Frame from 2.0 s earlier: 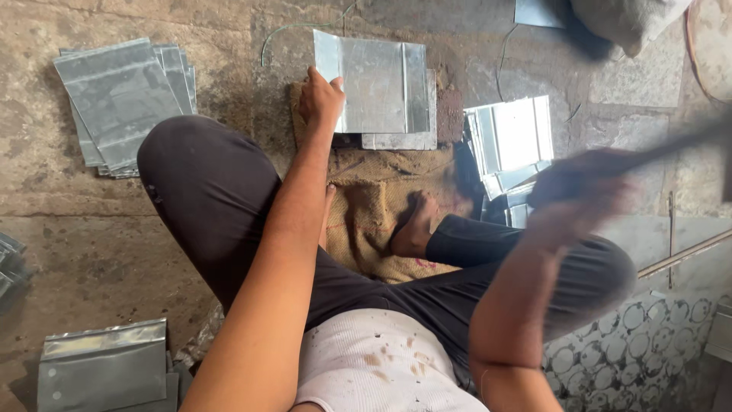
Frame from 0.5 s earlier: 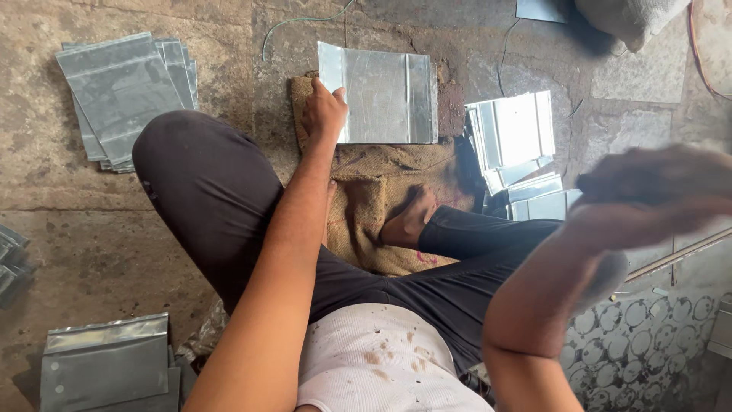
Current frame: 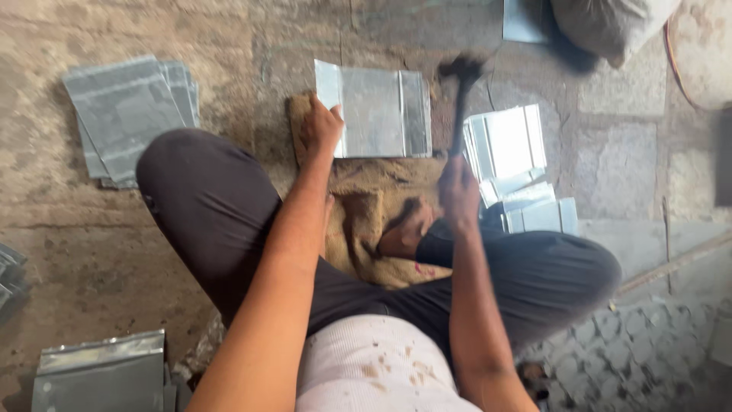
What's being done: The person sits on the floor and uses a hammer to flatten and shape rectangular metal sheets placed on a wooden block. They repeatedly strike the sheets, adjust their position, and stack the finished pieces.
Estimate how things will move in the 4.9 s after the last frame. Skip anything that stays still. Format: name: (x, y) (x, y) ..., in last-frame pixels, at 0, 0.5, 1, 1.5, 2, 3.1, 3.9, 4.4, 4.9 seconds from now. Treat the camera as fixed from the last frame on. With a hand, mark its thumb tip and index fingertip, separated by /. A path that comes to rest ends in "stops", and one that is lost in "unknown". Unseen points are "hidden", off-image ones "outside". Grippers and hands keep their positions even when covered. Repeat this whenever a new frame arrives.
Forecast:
metal sheet with bent edges: (373, 111) (374, 118) (373, 119) (364, 116) (372, 121) (372, 125) (377, 129) stops
hammer: (459, 120) (528, 181) (678, 174) (443, 122) (506, 162) (641, 104) (684, 143) (456, 121) (515, 149)
left hand: (338, 106)/(314, 100) (336, 112)/(316, 107) (336, 113)/(316, 108) (332, 113)/(310, 110) (340, 122)/(310, 112) (341, 125)/(312, 116) stops
right hand: (457, 161)/(446, 175) (523, 190)/(524, 172) (677, 195)/(645, 154) (452, 160)/(438, 172) (477, 178)/(471, 173) (579, 161)/(566, 136) (655, 169)/(612, 142) (454, 156)/(440, 165) (477, 168)/(471, 161)

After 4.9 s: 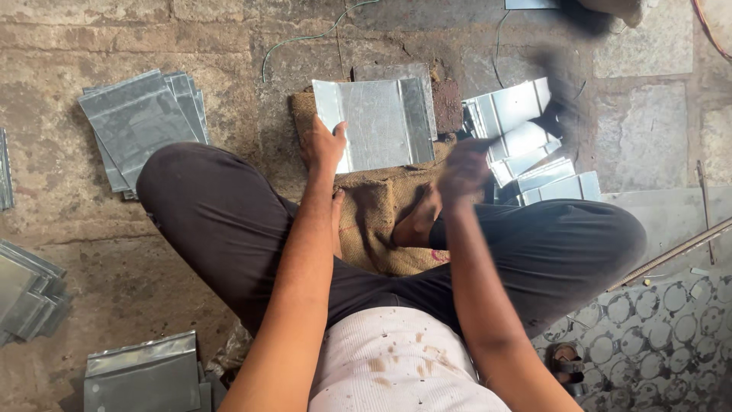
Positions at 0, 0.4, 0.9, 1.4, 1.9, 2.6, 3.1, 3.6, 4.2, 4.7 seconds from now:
metal sheet with bent edges: (375, 125) (377, 127) (361, 123) (369, 133) (372, 125) (387, 121) (377, 113) (351, 98) (342, 90) (337, 83)
hammer: (515, 128) (530, 61) (409, 118) (615, 99) (456, 89) (400, 108) (451, 86) (441, 113) (431, 132) (411, 149)
left hand: (342, 126)/(313, 119) (345, 127)/(317, 119) (339, 126)/(316, 123) (340, 132)/(317, 128) (343, 122)/(316, 118) (358, 117)/(331, 112) (347, 115)/(319, 110) (318, 100)/(298, 102) (310, 91)/(285, 90) (306, 86)/(279, 83)
right hand: (476, 152)/(470, 145) (529, 119)/(499, 126) (425, 140)/(421, 152) (557, 132)/(529, 107) (454, 126)/(440, 140) (410, 137)/(404, 154) (440, 123)/(432, 133) (453, 154)/(439, 167) (436, 161)/(438, 171) (418, 178)/(421, 181)

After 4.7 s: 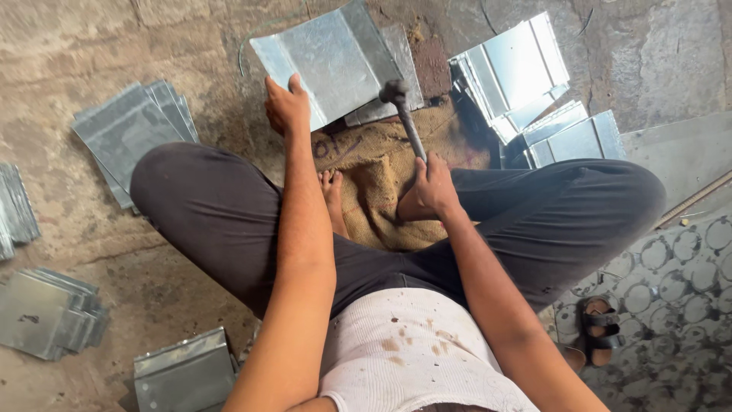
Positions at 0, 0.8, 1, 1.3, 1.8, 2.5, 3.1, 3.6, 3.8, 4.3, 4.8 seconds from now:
metal sheet with bent edges: (327, 66) (371, 82) (364, 79) (358, 77) (330, 87) (335, 86) (337, 88) (348, 83) stops
hammer: (409, 128) (424, 114) (427, 110) (426, 105) (423, 86) (426, 75) (426, 75) (426, 75) (426, 75) (426, 75) (431, 71)
left hand: (295, 76)/(268, 77) (302, 114)/(317, 92) (324, 112)/(302, 89) (323, 110)/(280, 94) (302, 112)/(276, 109) (290, 103)/(280, 110) (294, 92)/(266, 91) (393, 92)/(393, 70) (402, 107)/(401, 84) (285, 61)/(294, 72) (326, 87)/(293, 96)
right hand: (423, 156)/(428, 157) (411, 135)/(424, 117) (415, 135)/(429, 110) (417, 134)/(427, 108) (412, 123)/(424, 96) (482, 80)/(433, 74) (420, 110)/(418, 89) (415, 125)/(398, 89) (407, 133)/(387, 95) (441, 95)/(447, 85) (443, 89)/(432, 107)

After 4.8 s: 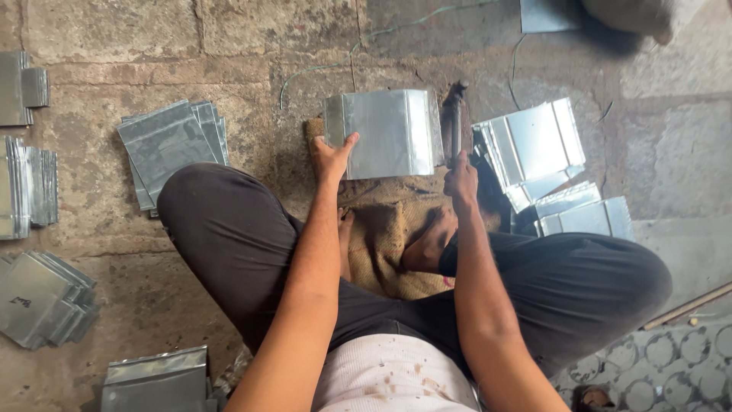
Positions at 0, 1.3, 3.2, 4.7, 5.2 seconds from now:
metal sheet with bent edges: (380, 134) (371, 128) (381, 134) (385, 150) (384, 152)
hammer: (455, 135) (425, 184) (650, 293) (665, 283) (593, 89)
left hand: (357, 135)/(325, 137) (361, 129)/(328, 133) (364, 134)/(335, 138) (363, 150)/(337, 158) (363, 151)/(336, 156)
right hand: (462, 153)/(450, 168) (424, 199)/(430, 210) (558, 221)/(562, 227) (655, 246)/(612, 192) (588, 146)/(540, 143)

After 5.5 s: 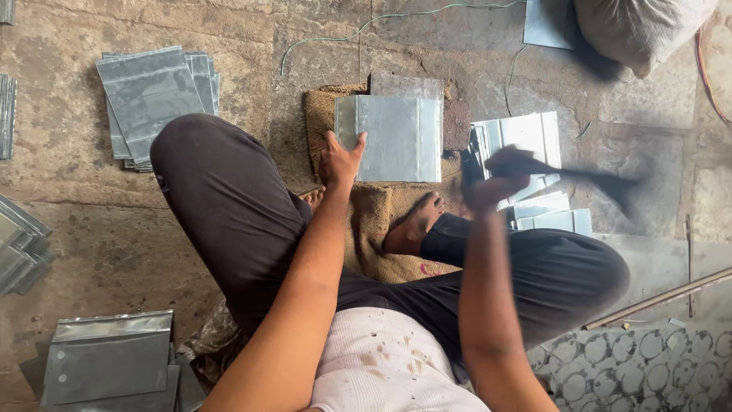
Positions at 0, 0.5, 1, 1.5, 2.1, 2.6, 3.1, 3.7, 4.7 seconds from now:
metal sheet with bent edges: (389, 138) (385, 135) (388, 121) (386, 110) (383, 105) (357, 105) (385, 128) (350, 102) (383, 114)
hammer: (560, 174) (529, 110) (538, 136) (505, 122) (485, 154) (438, 177) (448, 164) (457, 153) (456, 163)
left hand: (363, 135)/(334, 138) (361, 132)/(331, 139) (364, 114)/(329, 117) (356, 102)/(328, 116) (353, 100)/(325, 114) (329, 106)/(302, 120) (357, 139)/(334, 144) (325, 106)/(307, 112) (358, 108)/(328, 113)
right hand: (490, 161)/(495, 159) (497, 144)/(472, 148) (505, 166)/(482, 173) (509, 165)/(479, 176) (478, 185)/(456, 201) (435, 195)/(433, 203) (431, 186)/(429, 197) (433, 178)/(434, 193) (441, 192)/(438, 195)

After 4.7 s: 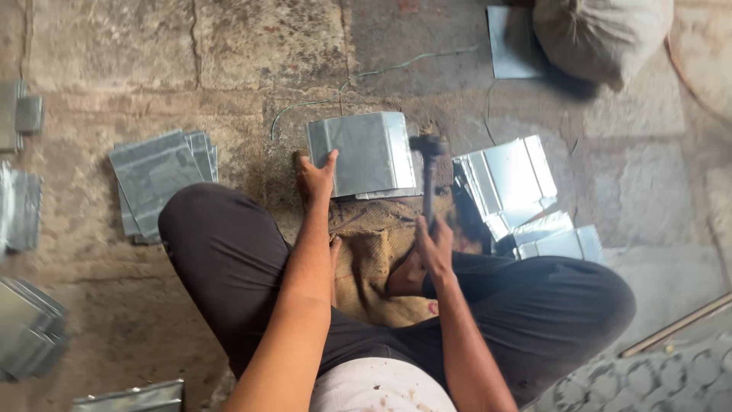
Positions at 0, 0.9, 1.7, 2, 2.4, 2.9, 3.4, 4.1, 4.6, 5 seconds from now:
metal sheet with bent edges: (361, 154) (362, 143) (369, 146) (368, 148) (372, 150) (370, 152) (371, 155) (374, 161) (371, 168) (377, 174)
hammer: (429, 189) (623, 259) (642, 249) (486, 214) (633, 208) (459, 158) (438, 173) (471, 173) (651, 188) (430, 163)
left hand: (336, 153)/(312, 161) (339, 145)/(316, 156) (339, 147)/(318, 155) (339, 149)/(321, 156) (342, 149)/(318, 153) (342, 151)/(322, 157) (340, 156)/(322, 163) (355, 159)/(321, 159) (353, 165)/(316, 161) (355, 165)/(317, 160)
right hand: (418, 219)/(419, 222) (505, 214)/(501, 223) (600, 258)/(539, 232) (459, 214)/(441, 213) (589, 227)/(543, 203) (465, 196)/(447, 218) (439, 205)/(438, 211) (462, 209)/(444, 216) (598, 211)/(556, 187) (435, 189)/(429, 207)

